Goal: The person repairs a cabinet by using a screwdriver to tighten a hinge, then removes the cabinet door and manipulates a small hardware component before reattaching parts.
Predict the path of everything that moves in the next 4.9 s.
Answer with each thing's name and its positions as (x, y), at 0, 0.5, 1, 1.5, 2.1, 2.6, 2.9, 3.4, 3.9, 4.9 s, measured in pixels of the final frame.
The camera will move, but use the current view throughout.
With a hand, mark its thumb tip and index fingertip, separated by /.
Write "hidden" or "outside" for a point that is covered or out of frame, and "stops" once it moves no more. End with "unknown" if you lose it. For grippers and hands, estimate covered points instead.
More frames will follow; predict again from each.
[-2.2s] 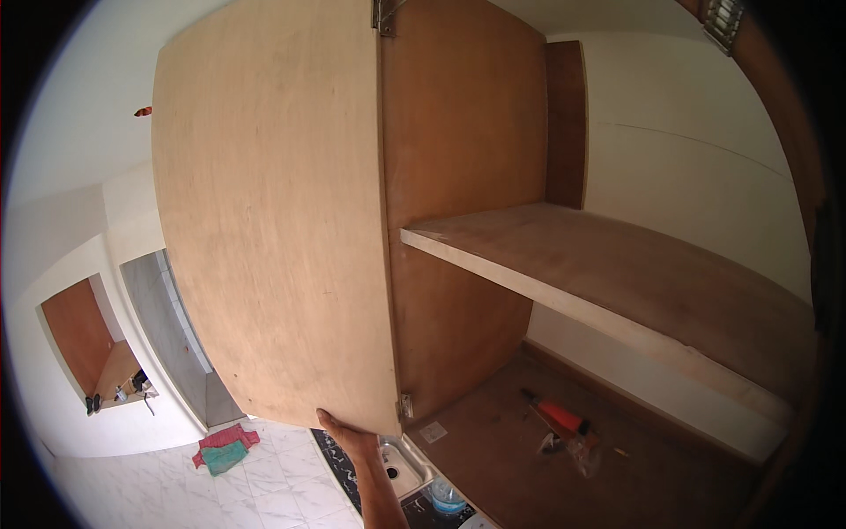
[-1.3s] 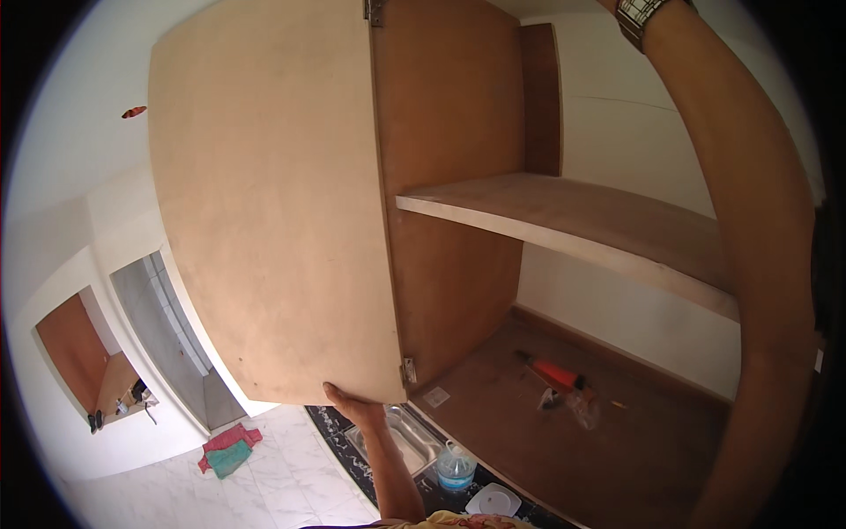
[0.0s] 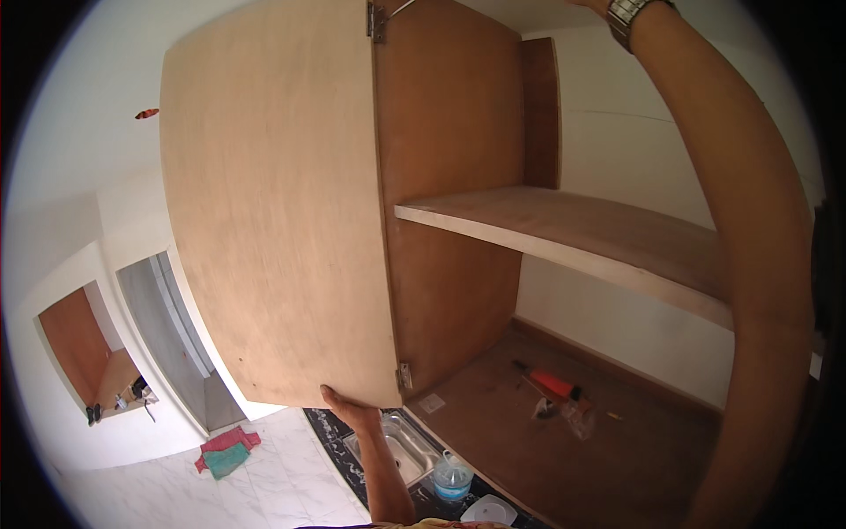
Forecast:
light plywood cabinet door: (275, 209) (278, 219) (285, 222) (293, 223) (294, 223) (294, 225) (294, 227) (298, 227) (294, 228) (284, 230)
black and yellow screwdriver: (403, 8) outside outside outside (482, 52) (475, 46) (462, 53) (482, 44) (477, 35) (478, 19)
right hand: outside outside outside outside (380, 20)/(402, 28) (387, 19)/(402, 27) (388, 23)/(399, 30) (383, 17)/(409, 27) (372, 11)/(394, 14) (372, 7)/(394, 7)

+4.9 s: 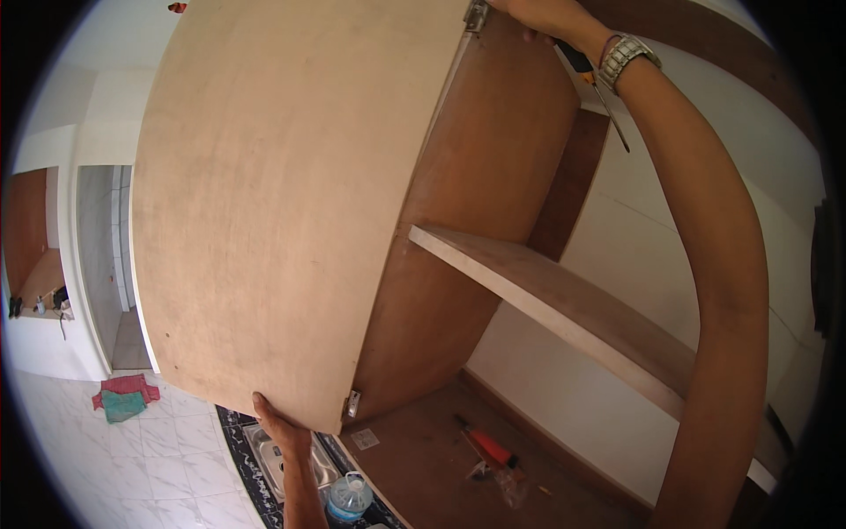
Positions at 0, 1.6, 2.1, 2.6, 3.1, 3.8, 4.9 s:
light plywood cabinet door: (275, 198) outside outside outside outside outside outside
left hand: (254, 397)/(262, 375) outside (137, 510)/(126, 475) outside outside outside outside
right hand: (492, 4)/(511, 16) (53, 384)/(72, 357) outside/(195, 524) (411, 481)/(408, 460) (567, 486)/(579, 467) (551, 522)/(565, 512) (541, 514)/(565, 497)

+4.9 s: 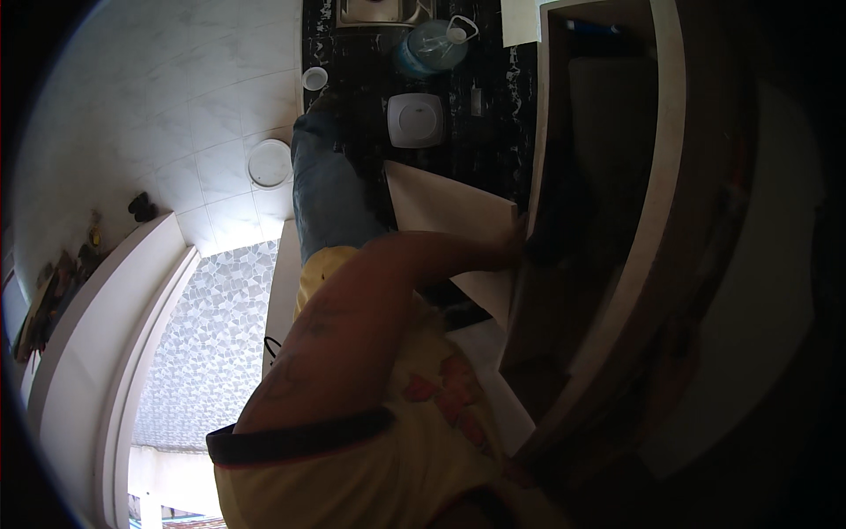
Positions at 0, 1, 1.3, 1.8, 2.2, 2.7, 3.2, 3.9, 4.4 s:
light plywood cabinet door: (456, 225) (469, 204) (461, 198) (448, 189) (436, 181) (498, 264) stops
black and yellow screwdriver: hidden hidden hidden (666, 348) (666, 343) (690, 347) stops
orange utility knife: (734, 177) (734, 177) (734, 177) (734, 177) (734, 177) (734, 177) (730, 147) (798, 235) (763, 251)
thin wooden stick: hidden hidden hidden (731, 152) (731, 152) (731, 152) (756, 158) (795, 173) hidden
left hand: (517, 248)/(526, 239) (549, 209)/(551, 194) (542, 201)/(544, 187) (543, 196)/(545, 181) (538, 186)/(538, 171) (473, 12)/outside (702, 200)/(698, 190) unknown
right hand: (673, 315)/(684, 318) (676, 336)/(682, 334) (663, 323)/(664, 326) (663, 323)/(666, 333) (664, 320)/(665, 328) (711, 308)/(712, 299) (734, 164)/(732, 165) (796, 248)/(794, 218) (776, 249)/(778, 228)

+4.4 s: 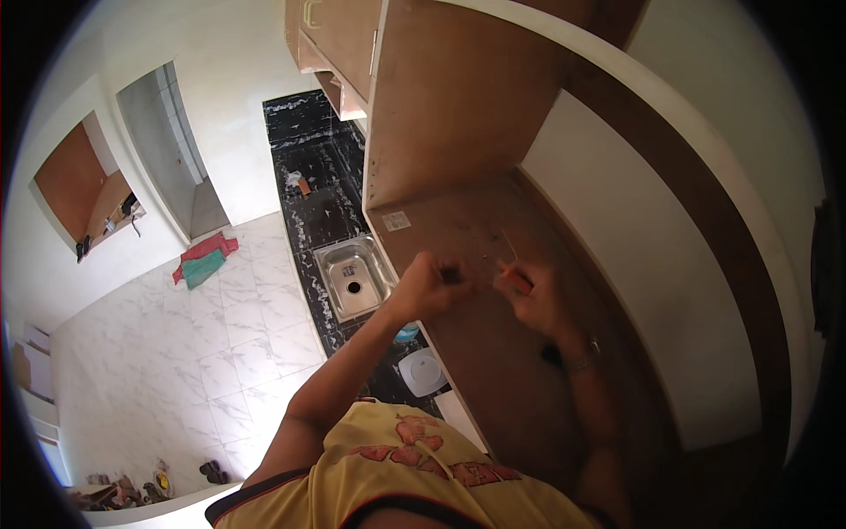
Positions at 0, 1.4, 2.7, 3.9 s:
orange utility knife: (516, 280) (485, 277) stops
right hand: (496, 279)/(502, 267) (489, 285)/(491, 258) (493, 284)/(490, 244) (487, 287)/(486, 248)

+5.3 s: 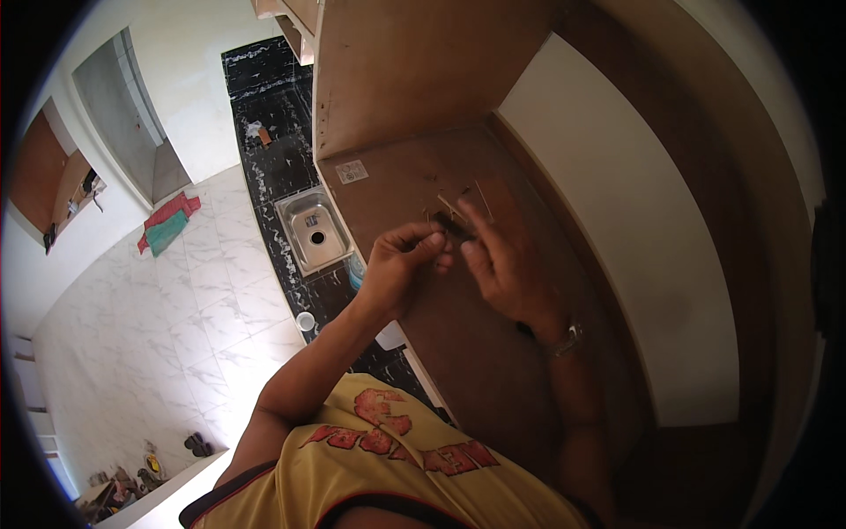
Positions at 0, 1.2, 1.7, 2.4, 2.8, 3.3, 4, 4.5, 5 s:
orange utility knife: (459, 231) (451, 235) (449, 233) (449, 234) (448, 243) (446, 238) (463, 217) (533, 216) (558, 246)
thin wooden stick: (446, 230) (451, 226) (447, 223) (450, 224) (448, 230) (448, 227) (454, 232) (456, 221) (500, 44)
left hand: (433, 237)/(442, 232) (437, 242)/(445, 239) (435, 237)/(441, 232) (435, 240)/(439, 238) (430, 244)/(440, 228) (431, 242)/(438, 233) (438, 244)/(445, 230) (435, 237)/(448, 223) (394, 215)/(405, 204)
right hand: (475, 240)/(469, 202) (460, 246)/(452, 210) (463, 244)/(457, 199) (461, 248)/(451, 201) (460, 251)/(450, 205) (458, 248)/(450, 207) (471, 231)/(470, 195) (536, 219)/(541, 211) (548, 302)/(548, 269)

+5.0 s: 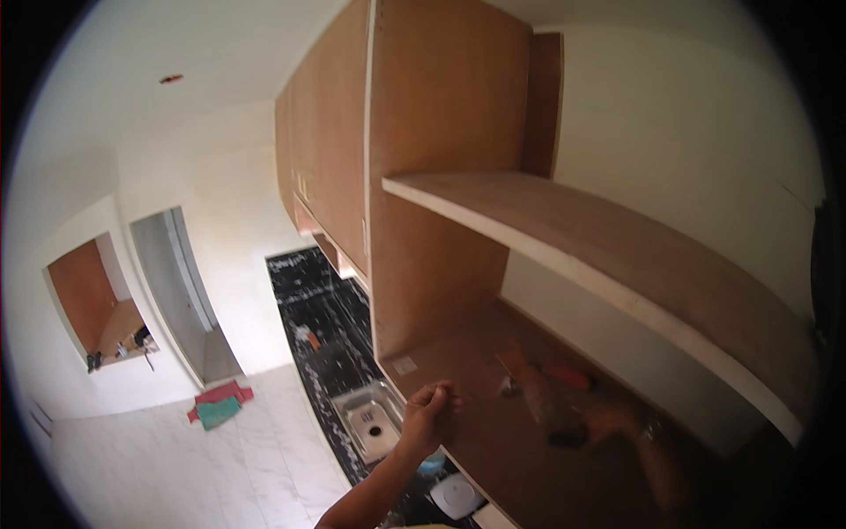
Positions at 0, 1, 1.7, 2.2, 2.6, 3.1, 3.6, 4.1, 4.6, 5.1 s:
black and yellow screwdriver: (568, 438) (386, 154) (412, 14) (426, 6) (443, 8) (416, 4) (410, 6) (408, 5) (413, 14) (404, 9)
thin wooden stick: (471, 267) outside outside outside outside outside outside outside outside outside
left hand: (438, 386)/(445, 379) outside outside (387, 3)/outside (390, 1)/outside outside outside outside stops
right hand: (573, 421)/(567, 397) (389, 197)/(387, 216) (396, 41)/(386, 41) (399, 32)/(385, 32) (410, 30)/(394, 29) (401, 28)/(388, 34) (390, 33)/(386, 34) (402, 25)/(391, 28) (401, 35)/(392, 38) (391, 31)/(378, 36)

